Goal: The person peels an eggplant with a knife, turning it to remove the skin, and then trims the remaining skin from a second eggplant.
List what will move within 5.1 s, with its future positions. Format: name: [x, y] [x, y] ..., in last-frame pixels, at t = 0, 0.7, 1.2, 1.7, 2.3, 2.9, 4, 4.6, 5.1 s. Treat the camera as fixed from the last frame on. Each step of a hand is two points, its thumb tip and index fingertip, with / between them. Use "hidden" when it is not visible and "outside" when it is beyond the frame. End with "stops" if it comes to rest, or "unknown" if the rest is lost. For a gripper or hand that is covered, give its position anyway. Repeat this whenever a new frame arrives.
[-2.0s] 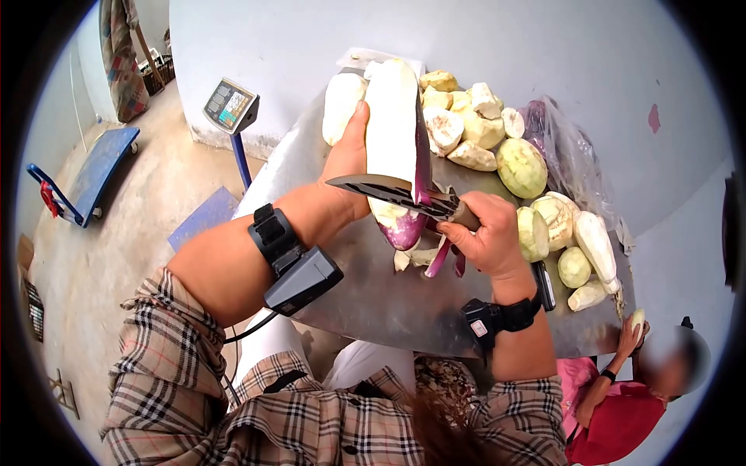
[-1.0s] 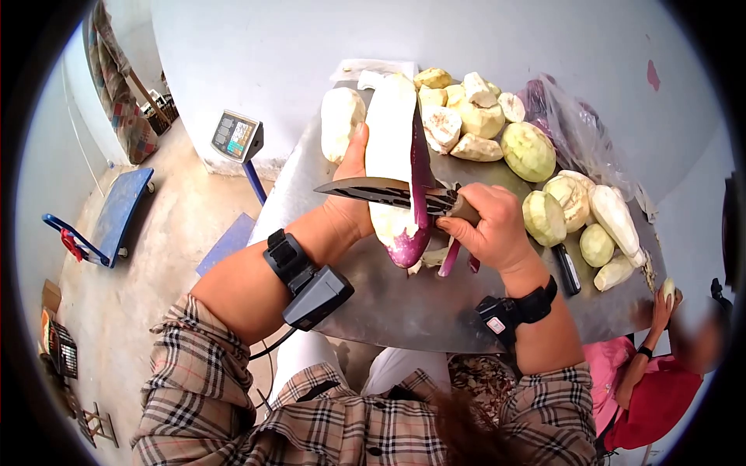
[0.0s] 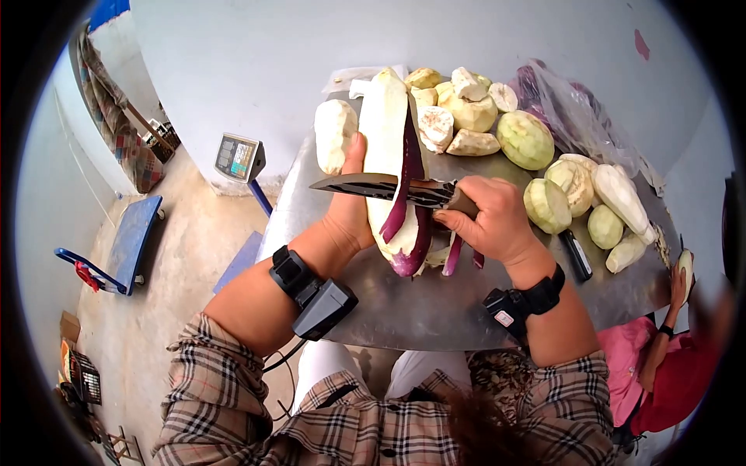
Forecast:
large partly peeled eggplant: [392, 169] [396, 179] [411, 188] [413, 192] [416, 192] [387, 168] [366, 157] stops
knife with dark blade: [396, 189] [416, 167] [408, 170] [418, 163] [485, 111] [504, 106] [425, 173] [380, 241] [388, 221]
left hand: [357, 133]/[412, 145] [359, 135]/[419, 145] [377, 147]/[434, 161] [390, 153]/[438, 164] [378, 150]/[437, 160] [376, 134]/[384, 136] [327, 123]/[370, 122] [335, 126]/[377, 123] [331, 125]/[376, 117]
right hand: [433, 220]/[468, 204] [448, 200]/[479, 193] [444, 206]/[476, 196] [451, 197]/[483, 188] [495, 152]/[514, 167] [508, 146]/[525, 158] [446, 206]/[468, 192] [414, 260]/[440, 235] [422, 243]/[453, 222]

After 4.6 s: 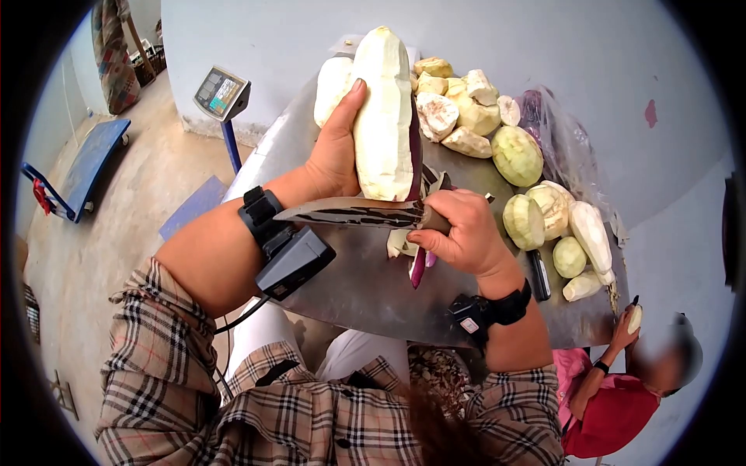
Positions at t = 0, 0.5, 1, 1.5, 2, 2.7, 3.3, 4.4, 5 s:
large partly peeled eggplant: [386, 122] [384, 124] [388, 129] [392, 133] [394, 134] [399, 142] [403, 141] [406, 154] [370, 129]
knife with dark blade: [371, 213] [383, 194] [393, 186] [401, 179] [404, 180] [400, 175] [420, 164] [474, 125] [497, 134]
left hand: [361, 80]/[400, 92] [356, 78]/[401, 87] [355, 76]/[406, 84] [362, 77]/[412, 89] [363, 76]/[416, 92] [369, 87]/[421, 105] [376, 90]/[432, 115] [380, 97]/[436, 120] [345, 84]/[393, 98]
right hand: [404, 241]/[433, 222] [414, 226]/[450, 213] [422, 218]/[453, 207] [430, 213]/[460, 203] [430, 215]/[461, 202] [428, 212]/[461, 200] [439, 202]/[472, 200] [481, 164]/[493, 184] [501, 168]/[513, 179]

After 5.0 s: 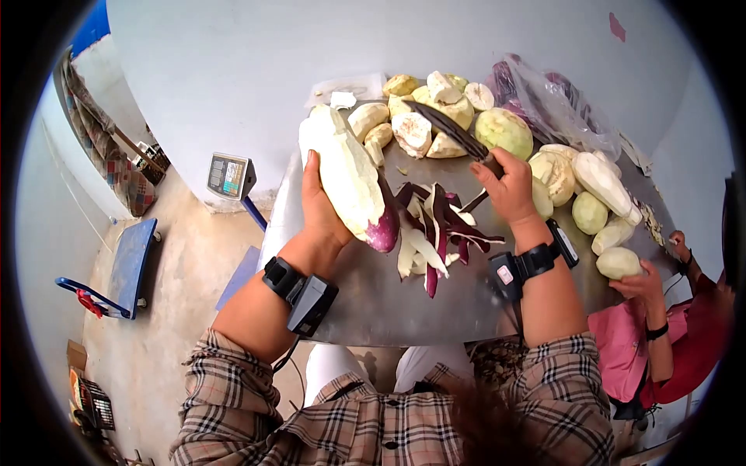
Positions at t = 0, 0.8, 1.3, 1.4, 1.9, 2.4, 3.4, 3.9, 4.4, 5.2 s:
large partly peeled eggplant: [347, 177] [346, 170] [345, 170] [348, 169] [366, 178] [371, 187] [376, 186] [376, 186] [382, 182] [361, 196]
knife with dark blade: [457, 133] [389, 192] [372, 218] [377, 201] [406, 179] [395, 208] [399, 217] [398, 226] [399, 227] [402, 237]
left hand: [311, 150]/[356, 142] [311, 146]/[351, 140] [306, 149]/[355, 143] [309, 148]/[357, 144] [336, 157]/[368, 152] [344, 155]/[373, 156] [348, 148]/[384, 149] [349, 148]/[382, 148] [354, 161]/[390, 153] [385, 137]/[385, 109]
right hand: [470, 163]/[490, 166] [416, 222]/[436, 210] [406, 243]/[425, 220] [414, 235]/[431, 208] [443, 196]/[450, 206] [431, 213]/[440, 211] [434, 217]/[447, 215] [435, 224]/[454, 222] [435, 225]/[453, 221] [439, 237]/[462, 229]

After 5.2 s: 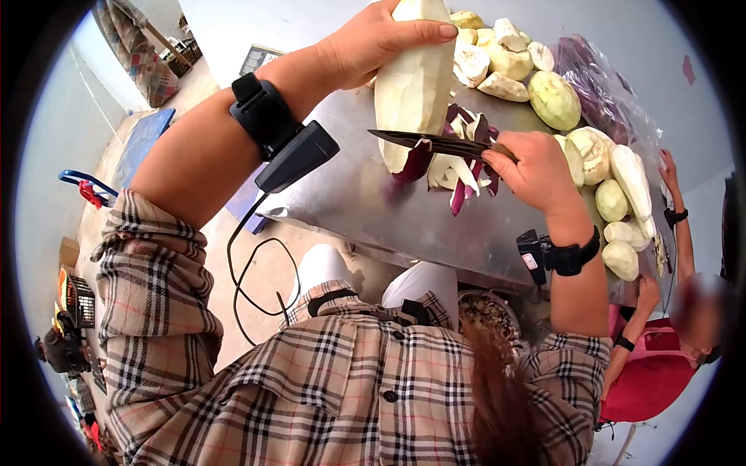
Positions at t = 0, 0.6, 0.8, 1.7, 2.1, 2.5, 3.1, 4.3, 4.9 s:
large partly peeled eggplant: [414, 84] [425, 90] [427, 91] [425, 85] [426, 83] [421, 83] [420, 80] [426, 81] [429, 84]
knife with dark blade: [439, 144] [432, 154] [420, 153] [422, 162] [411, 162] [415, 164] [419, 176] [441, 149] [443, 155]
left hand: [459, 30]/[459, 14] [471, 41]/[475, 22] [477, 41]/[478, 23] [468, 42]/[472, 26] [472, 41]/[479, 25] [461, 38]/[466, 24] [461, 38]/[451, 25] [451, 41]/[469, 30] [461, 44]/[477, 40]
right hand: [479, 155]/[502, 157] [476, 164]/[505, 164] [462, 162]/[493, 163] [463, 171]/[487, 170] [452, 169]/[477, 167] [450, 173]/[474, 168] [462, 191]/[466, 177] [486, 171]/[506, 167] [490, 176]/[510, 171]

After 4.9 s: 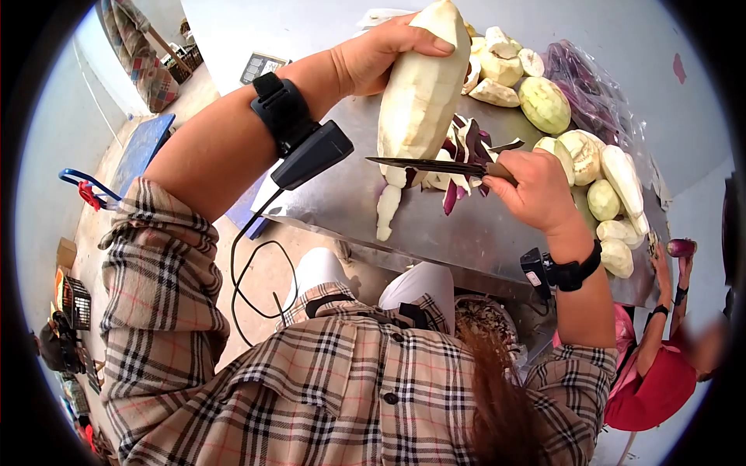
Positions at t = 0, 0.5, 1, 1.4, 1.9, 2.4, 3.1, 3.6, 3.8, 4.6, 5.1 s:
large partly peeled eggplant: [422, 91] [422, 90] [424, 90] [425, 92] [426, 92] [426, 93] [430, 95] [427, 98] [417, 98] [384, 97] [397, 94]
knife with dark blade: [438, 165] [437, 170] [424, 179] [425, 184] [432, 174] [426, 181] [424, 194] [414, 198] [417, 200] [434, 209] [455, 199]
left hand: [453, 48]/[468, 45] [441, 48]/[467, 47] [447, 49]/[469, 46] [448, 43]/[470, 43] [450, 43]/[471, 44] [453, 42]/[473, 43] [425, 29]/[451, 28] [421, 28]/[441, 28] [409, 26]/[427, 25] [359, 22]/[377, 18] [383, 33]/[383, 18]
right hand: [486, 184]/[507, 177] [481, 185]/[501, 179] [468, 192]/[489, 183] [470, 194]/[490, 183] [478, 188]/[496, 181] [470, 195]/[492, 186] [464, 207]/[486, 199] [457, 214]/[476, 201] [458, 221]/[475, 205] [470, 226]/[477, 209] [496, 226]/[505, 209]

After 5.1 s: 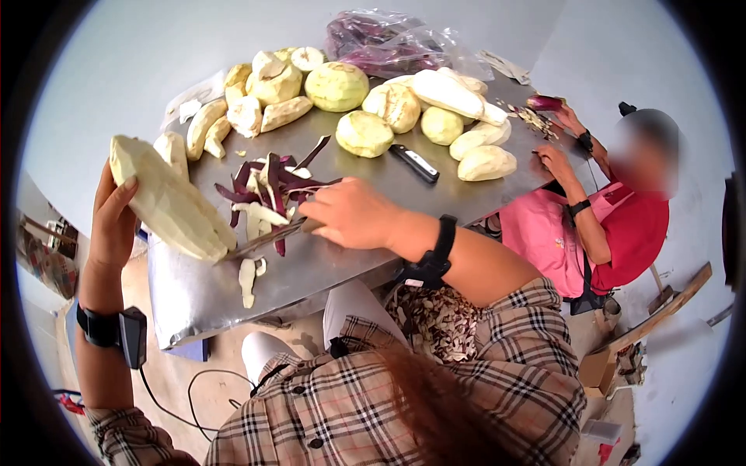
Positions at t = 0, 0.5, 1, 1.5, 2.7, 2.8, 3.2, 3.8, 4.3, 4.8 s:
knife with dark blade: [267, 239] [272, 220] [248, 231] [237, 245] [244, 250] [245, 249] [255, 256] [248, 241] stops
left hand: [130, 175]/[138, 144] [150, 165]/[154, 132] [152, 158]/[171, 118] [164, 154]/[182, 109] [156, 155]/[165, 118] [156, 154]/[165, 118] [155, 154]/[164, 117] [154, 156]/[159, 124] [165, 151]/[172, 119] [163, 152]/[169, 120]
right hand: [316, 235]/[314, 216] [318, 216]/[310, 201] [287, 213]/[290, 196] [272, 227]/[278, 210] [277, 234]/[282, 218] [279, 235]/[284, 219] [297, 246]/[291, 234] [297, 231]/[284, 216] [287, 225]/[292, 210] [289, 233]/[296, 214]

